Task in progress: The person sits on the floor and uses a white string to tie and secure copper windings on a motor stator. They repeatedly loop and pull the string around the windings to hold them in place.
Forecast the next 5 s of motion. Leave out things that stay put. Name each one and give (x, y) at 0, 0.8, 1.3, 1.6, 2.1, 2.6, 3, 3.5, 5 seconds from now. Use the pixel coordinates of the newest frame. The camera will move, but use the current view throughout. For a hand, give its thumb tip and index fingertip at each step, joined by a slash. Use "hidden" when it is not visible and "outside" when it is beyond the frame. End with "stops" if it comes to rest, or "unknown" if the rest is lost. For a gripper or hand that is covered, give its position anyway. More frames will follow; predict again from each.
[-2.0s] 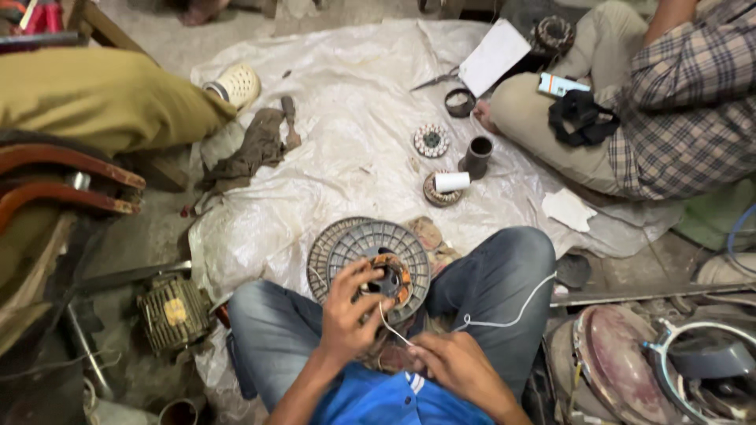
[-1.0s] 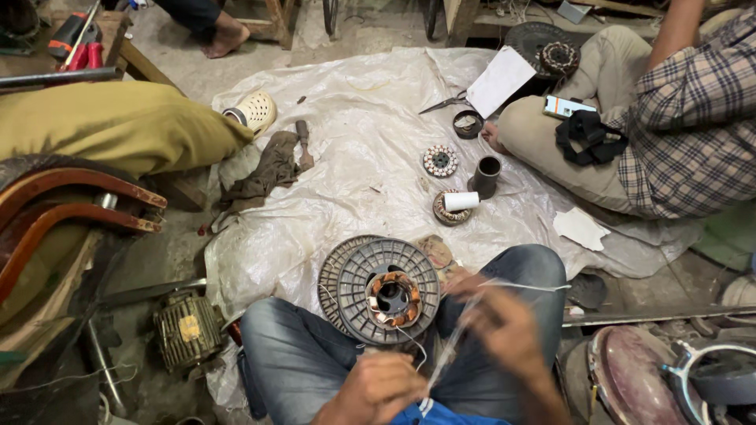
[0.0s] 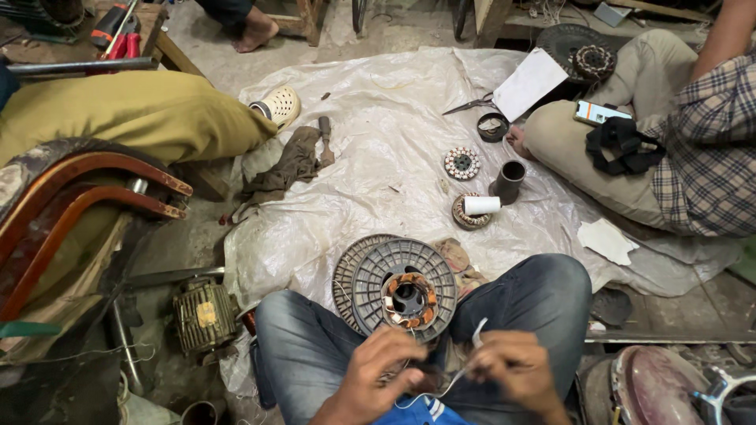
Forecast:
white string: (446, 387) (445, 379) (415, 384) (411, 375) (413, 378) (416, 377) (418, 374) (420, 376) (432, 334)
left hand: (424, 378)/(421, 354) (412, 362)/(407, 358) (414, 347)/(409, 341) (403, 339)/(397, 333) (417, 336)/(405, 333) (414, 335)/(402, 333) (409, 331)/(403, 331) (403, 332)/(398, 332) (415, 358)/(420, 341)
right hand: (478, 358)/(473, 368) (490, 313)/(498, 313) (435, 342)/(435, 333) (434, 320)/(439, 315) (437, 298)/(439, 295) (435, 290)/(435, 287) (437, 286)/(438, 283) (433, 282)/(432, 279) (415, 384)/(410, 360)

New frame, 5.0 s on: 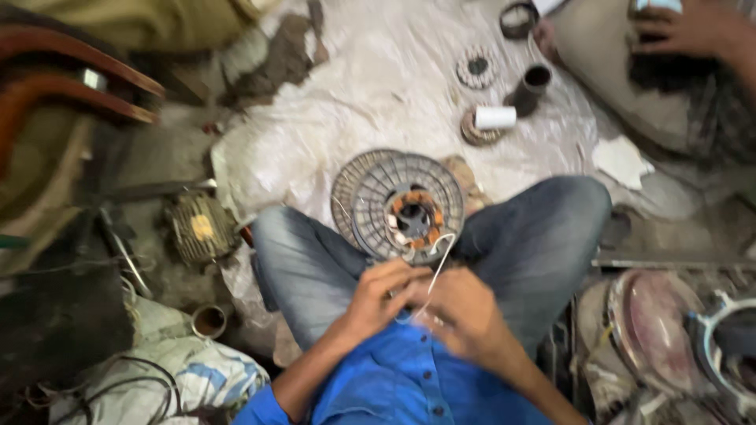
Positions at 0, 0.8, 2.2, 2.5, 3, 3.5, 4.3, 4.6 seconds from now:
white string: (439, 269) (403, 307) (486, 268) (484, 266) (480, 270) (495, 273) (494, 275) (504, 277)
motor stator with copper windings: (413, 218) (413, 218) (413, 218) (416, 236) (417, 234) (414, 235) (417, 235) (422, 237)
left hand: (418, 290)/(425, 274) (408, 360)/(430, 349) (367, 189)/(368, 166) (391, 240)/(395, 226) (402, 273)/(398, 252) (409, 273)/(401, 254) (423, 279)/(417, 261) (407, 199)/(399, 186)
right hand: (419, 319)/(416, 296) (432, 323)/(423, 303) (418, 282)/(424, 274) (422, 280)/(429, 275) (420, 283)/(429, 279) (417, 245)/(422, 233) (418, 246)/(422, 236) (427, 244)/(430, 234)

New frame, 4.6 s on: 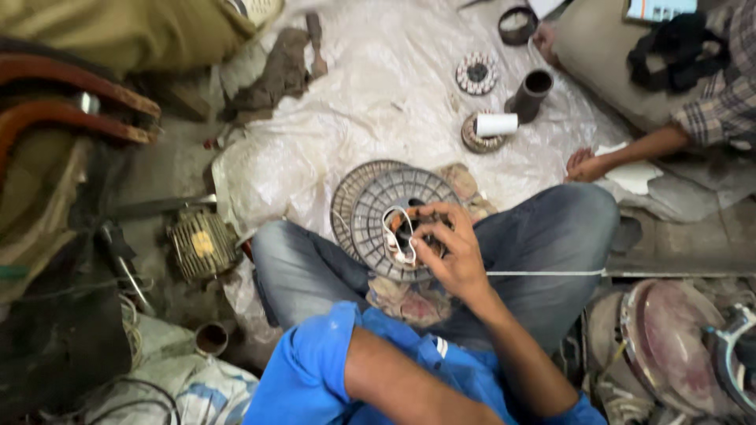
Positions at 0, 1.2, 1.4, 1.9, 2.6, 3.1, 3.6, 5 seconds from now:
white string: (491, 273) (485, 271) (486, 267) (496, 265) (460, 320) (509, 338) (499, 346) (436, 264)
left hand: (391, 199)/(383, 186) (414, 289)/(412, 279) (404, 276)/(406, 256) (410, 269)/(403, 250) (406, 271)/(402, 254) (396, 270)/(401, 251) (388, 267)/(392, 249) (415, 311)/(409, 286)
right hand: (414, 243)/(418, 233) (409, 241)/(415, 232) (407, 235)/(413, 225) (419, 240)/(424, 224) (448, 306)/(460, 277) (406, 322)/(403, 311) (394, 319)/(394, 318) (431, 350)/(417, 276)

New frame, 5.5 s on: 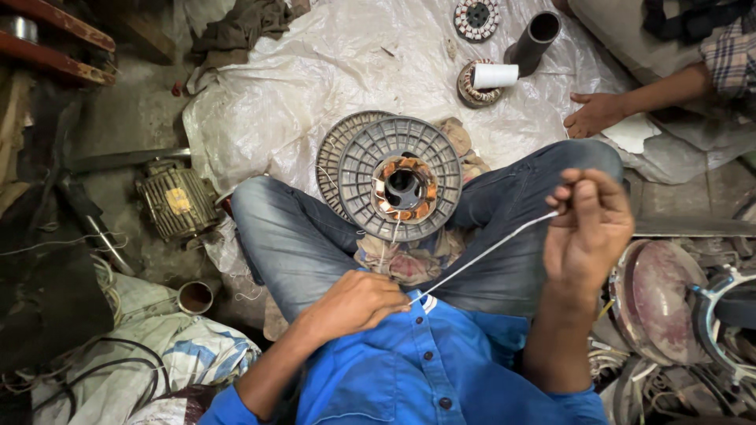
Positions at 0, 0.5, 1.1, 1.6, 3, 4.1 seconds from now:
white string: (472, 262) (407, 238) (398, 220) (396, 218) (425, 239) (365, 278)
left hand: (406, 313)/(405, 304) (399, 256)/(390, 229) (395, 226)/(390, 219) (393, 220)/(384, 202) (407, 273)/(406, 261) (410, 250)/(413, 239)
right hand: (585, 185)/(585, 173) (436, 228)/(429, 219) (429, 216)/(431, 209) (436, 188)/(433, 185) (405, 272)/(408, 260) (363, 346)/(347, 334)

